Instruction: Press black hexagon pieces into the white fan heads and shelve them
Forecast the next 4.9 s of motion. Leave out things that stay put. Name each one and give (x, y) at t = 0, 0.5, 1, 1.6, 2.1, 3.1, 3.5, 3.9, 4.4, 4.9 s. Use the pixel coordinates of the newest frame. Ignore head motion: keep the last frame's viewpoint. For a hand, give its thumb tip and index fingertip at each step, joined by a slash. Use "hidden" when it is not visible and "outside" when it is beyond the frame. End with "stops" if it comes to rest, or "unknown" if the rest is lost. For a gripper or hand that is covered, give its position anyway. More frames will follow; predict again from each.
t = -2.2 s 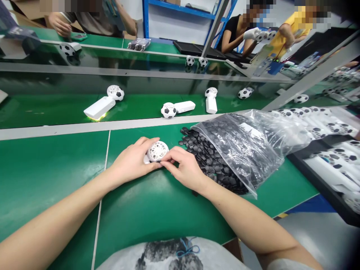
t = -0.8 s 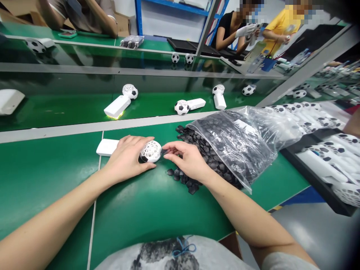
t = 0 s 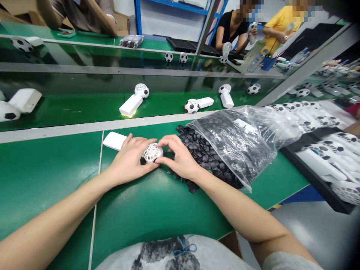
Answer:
white soccer-ball handheld fan: (138, 149) (140, 150) (142, 149) (147, 146) (150, 146) (148, 146) (148, 146) (151, 143) (150, 144) (160, 147)
black hexagon piece: (159, 156) (155, 159) (152, 162) (147, 163) (142, 161) (142, 161) hidden hidden hidden hidden
left hand: (158, 163)/(157, 143) (160, 163)/(158, 143) (157, 164)/(158, 144) (152, 167)/(158, 146) (157, 168)/(161, 151) (157, 168)/(161, 151) (156, 165)/(160, 152) (155, 165)/(159, 152) (154, 163)/(154, 146) (155, 164)/(156, 147)
right hand: (156, 160)/(156, 148) (156, 157)/(158, 146) (163, 153)/(164, 147) (172, 160)/(172, 162) (168, 154)/(163, 155) (161, 162)/(160, 163) (155, 161)/(155, 159) (168, 169)/(172, 160) (172, 155)/(167, 155) (157, 161)/(153, 164)

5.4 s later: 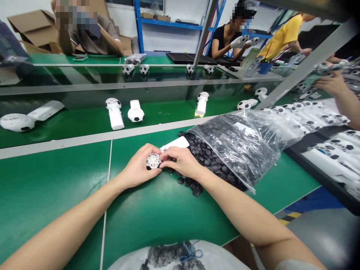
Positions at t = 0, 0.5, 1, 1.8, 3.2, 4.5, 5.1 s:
white soccer-ball handheld fan: (165, 154) (166, 150) (118, 107) (169, 106) stops
white soccer-ball handheld fan: (136, 112) (136, 112) (136, 112) (152, 159) (146, 160) (146, 153) (147, 152)
left hand: (159, 167)/(162, 156) (159, 165)/(161, 156) (121, 120)/(112, 112) (155, 184)/(162, 155) (163, 166)/(158, 145) (160, 173)/(161, 146) (164, 167)/(162, 149)
right hand: (160, 166)/(162, 163) (159, 164)/(164, 162) (175, 177)/(174, 169) (173, 155)/(171, 157) (159, 163)/(159, 149) (164, 166)/(160, 167) (164, 154)/(165, 148)

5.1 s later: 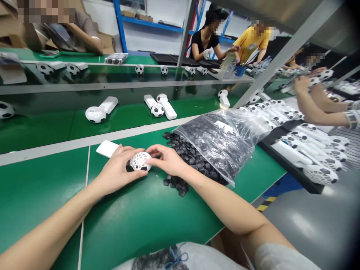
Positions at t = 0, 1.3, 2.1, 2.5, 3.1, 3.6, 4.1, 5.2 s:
white soccer-ball handheld fan: (128, 156) (137, 154) (135, 154) (135, 153) (133, 154) (135, 149) (135, 153) (133, 108)
white soccer-ball handheld fan: (101, 110) (101, 110) (101, 110) (101, 110) (101, 110) (101, 110) (101, 110) (168, 96)
left hand: (148, 171)/(146, 152) (141, 177)/(150, 155) (143, 176)/(150, 158) (144, 175)/(150, 157) (147, 174)/(148, 160) (139, 172)/(143, 156) (130, 171)/(141, 153) (134, 124)/(131, 112)
right hand: (149, 157)/(149, 150) (168, 152)/(164, 152) (160, 158)/(155, 159) (150, 167)/(146, 166) (142, 170)/(146, 160) (166, 161)/(163, 159) (153, 159)/(150, 161) (161, 107)/(166, 97)

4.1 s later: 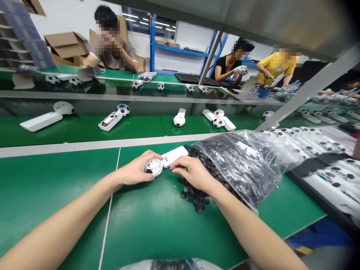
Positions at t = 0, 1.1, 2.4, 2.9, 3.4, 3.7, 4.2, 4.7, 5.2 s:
white soccer-ball handheld fan: (164, 161) (161, 121) (180, 124) stops
white soccer-ball handheld fan: (180, 118) (191, 115) (148, 169) (140, 174) (140, 174) (146, 170) (148, 168) (149, 171) (149, 167)
white soccer-ball handheld fan: (49, 117) (49, 117) (49, 117) (99, 116) (86, 140) (71, 168) stops
black hexagon piece: hidden hidden hidden hidden (166, 170) (164, 172) (161, 174) (158, 175) (153, 176)
left hand: (153, 177)/(164, 162) (159, 135)/(157, 124) (153, 174)/(151, 150) (103, 123)/(91, 118) unknown
right hand: (174, 170)/(172, 172) (183, 122)/(188, 114) (182, 168)/(181, 169) (182, 165)/(179, 167) (169, 172)/(167, 174) (159, 174)/(158, 175) (158, 174)/(159, 158) (184, 161)/(184, 160) (184, 168)/(185, 166)

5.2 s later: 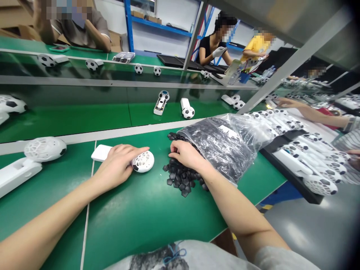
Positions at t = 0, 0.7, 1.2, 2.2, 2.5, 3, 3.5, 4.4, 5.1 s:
white soccer-ball handheld fan: (130, 158) (130, 156) (129, 156) (138, 153) (138, 153) (137, 154) (137, 153) (145, 156) (148, 159)
left hand: (129, 163)/(148, 149) (140, 171)/(147, 149) (151, 170)/(147, 149) (148, 176)/(152, 155) (147, 176)/(152, 155) (146, 176)/(152, 155) (151, 173)/(151, 159) (142, 176)/(150, 157) (142, 175)/(148, 159)
right hand: (170, 155)/(171, 153) (157, 164)/(153, 164) (148, 166)/(151, 164) (161, 161)/(158, 159) (158, 158)/(156, 159) (157, 163)/(154, 162) (149, 168)/(151, 166) (159, 164)/(156, 163) (155, 164)/(152, 165)

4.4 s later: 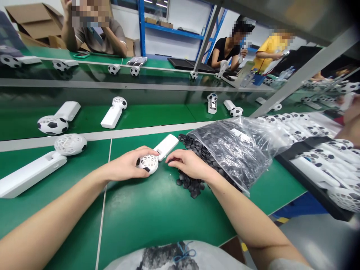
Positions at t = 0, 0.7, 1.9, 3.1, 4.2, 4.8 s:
white soccer-ball handheld fan: (157, 156) (160, 159) (152, 130) (171, 112) stops
white soccer-ball handheld fan: (45, 164) (45, 164) (45, 164) (129, 163) (148, 162) (143, 156)
left hand: (153, 174)/(161, 157) (153, 173)/(159, 159) (149, 145)/(149, 134) (148, 178)/(151, 148) (160, 169)/(158, 148) (144, 160)/(157, 146)
right hand: (169, 165)/(167, 164) (165, 164)/(163, 165) (172, 153)/(175, 151) (182, 149)/(177, 149) (157, 168)/(158, 151) (184, 149)/(182, 151)

